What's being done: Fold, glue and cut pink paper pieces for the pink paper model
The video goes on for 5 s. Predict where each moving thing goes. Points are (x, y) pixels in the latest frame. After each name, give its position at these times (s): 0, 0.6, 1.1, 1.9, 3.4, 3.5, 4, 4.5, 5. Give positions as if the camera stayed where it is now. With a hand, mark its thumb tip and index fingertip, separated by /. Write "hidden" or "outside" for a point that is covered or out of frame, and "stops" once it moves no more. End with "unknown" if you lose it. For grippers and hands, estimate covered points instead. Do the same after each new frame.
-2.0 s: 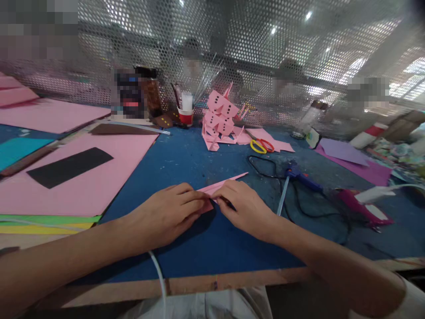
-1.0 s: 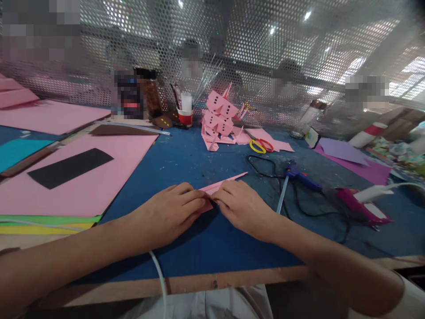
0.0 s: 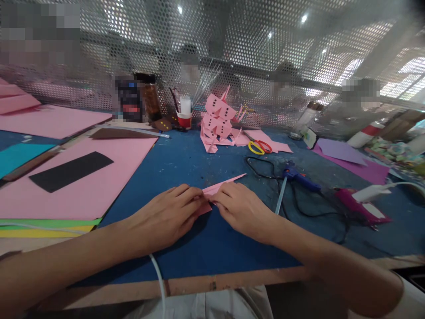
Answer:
right hand: (219, 205)/(213, 203) (220, 205)/(211, 203) (222, 212)/(220, 212) (228, 209)/(220, 211) (223, 202)/(209, 198) (223, 202)/(209, 198) (220, 202)/(209, 198) (221, 202)/(209, 199) (228, 205)/(214, 205)

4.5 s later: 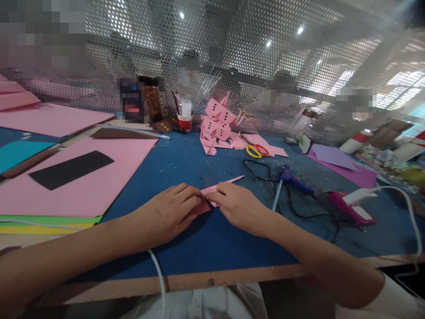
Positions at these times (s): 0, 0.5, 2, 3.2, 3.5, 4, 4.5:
left hand: (197, 213)/(203, 209) (198, 213)/(203, 209) (198, 213)/(202, 209) (198, 212)/(203, 209) (198, 212)/(204, 209) (191, 203)/(202, 192) (197, 191)/(195, 194)
right hand: (219, 203)/(207, 199) (226, 205)/(212, 205) (227, 202)/(211, 200) (229, 202)/(215, 203) (229, 200)/(219, 203) (225, 190)/(223, 187) (238, 176)/(234, 166)

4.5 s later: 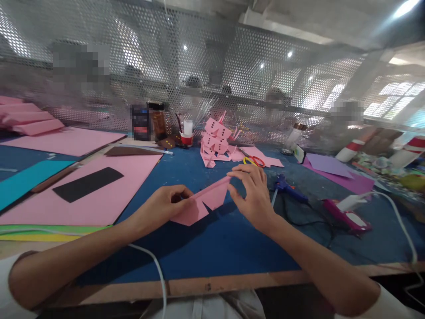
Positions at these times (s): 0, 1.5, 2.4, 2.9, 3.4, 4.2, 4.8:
left hand: (197, 200)/(195, 204) (212, 196)/(208, 201) (216, 197)/(217, 199) (216, 197)/(220, 197) (216, 197)/(222, 196) (215, 198)/(220, 197) (212, 198)/(220, 193)
right hand: (232, 185)/(229, 177) (218, 202)/(216, 198) (218, 201)/(216, 199) (217, 202)/(216, 199) (217, 202)/(216, 199) (217, 204)/(215, 203) (217, 208)/(212, 202)

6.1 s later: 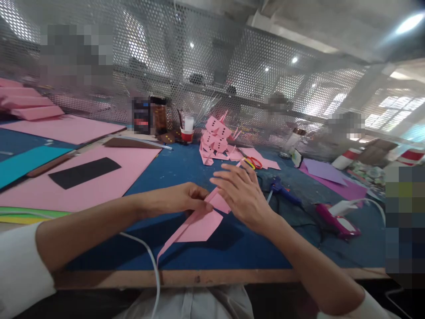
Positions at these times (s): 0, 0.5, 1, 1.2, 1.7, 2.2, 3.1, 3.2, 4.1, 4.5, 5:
folded pink paper piece with pointed ends: (211, 206) (215, 197) (215, 210) stops
left hand: (217, 209)/(207, 216) (192, 188)/(198, 187) (203, 221)/(206, 218) (207, 220)/(205, 217) (209, 212)/(207, 215) (208, 212)/(204, 214) (207, 215)/(210, 218) (206, 217)/(209, 219) (203, 221)/(204, 223) (202, 224)/(201, 226) (202, 224)/(201, 226)
right hand: (222, 189)/(212, 182) (231, 192)/(229, 197) (227, 198)/(231, 205) (222, 202)/(219, 205) (217, 207)/(215, 207) (216, 209)/(215, 207) (217, 209)/(216, 207) (217, 209)/(216, 207) (211, 211)/(212, 207) (217, 209)/(212, 207) (220, 208)/(213, 206)

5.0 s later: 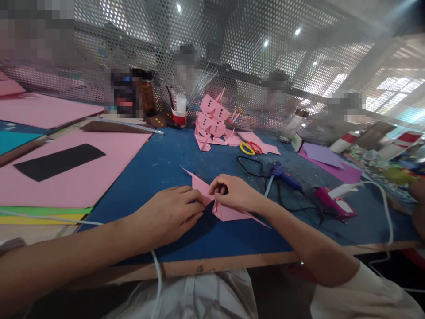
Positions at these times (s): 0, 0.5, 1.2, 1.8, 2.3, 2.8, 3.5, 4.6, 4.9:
folded pink paper piece with pointed ends: (214, 198) (213, 198) (212, 198) (213, 199) (214, 200) (215, 200) (215, 198) (218, 157) (211, 166)
left hand: (202, 213)/(200, 215) (202, 212)/(202, 214) (201, 214)/(199, 216) (202, 216)/(205, 215) (205, 220)/(213, 210) (205, 224)/(208, 216) (201, 216)/(210, 209) (200, 186)/(199, 171) (191, 166)/(184, 175)
right hand: (220, 196)/(212, 194) (214, 199)/(211, 195) (211, 204)/(211, 194) (216, 198)/(211, 194) (217, 197)/(211, 194) (220, 195)/(211, 194) (218, 194)/(221, 194) (227, 156)/(224, 157) (216, 158)/(211, 160)

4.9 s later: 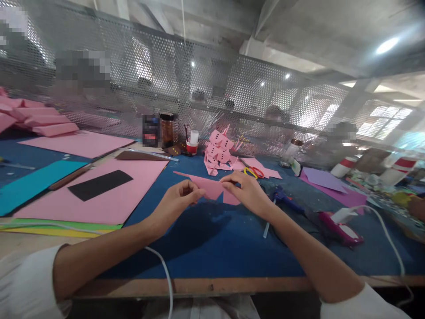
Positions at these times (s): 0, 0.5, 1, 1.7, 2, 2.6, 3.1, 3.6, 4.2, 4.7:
folded pink paper piece with pointed ends: (220, 189) (217, 194) (212, 187) (211, 183) (209, 182) (210, 178) (212, 179) (215, 179) (220, 172) (208, 191)
left hand: (206, 189)/(198, 196) (201, 185)/(203, 190) (196, 178)/(196, 183) (190, 173)/(192, 177) (189, 172)/(189, 176) (188, 171)/(187, 176) (190, 173)/(191, 178) (191, 176)/(191, 180) (197, 181)/(198, 186) (211, 203)/(210, 211)
right hand: (225, 182)/(220, 184) (228, 181)/(223, 182) (238, 179)/(236, 188) (238, 180)/(240, 189) (241, 176)/(240, 187) (239, 180)/(237, 178) (241, 177)/(239, 177) (243, 175)/(241, 176) (249, 172)/(247, 172) (218, 212)/(211, 209)

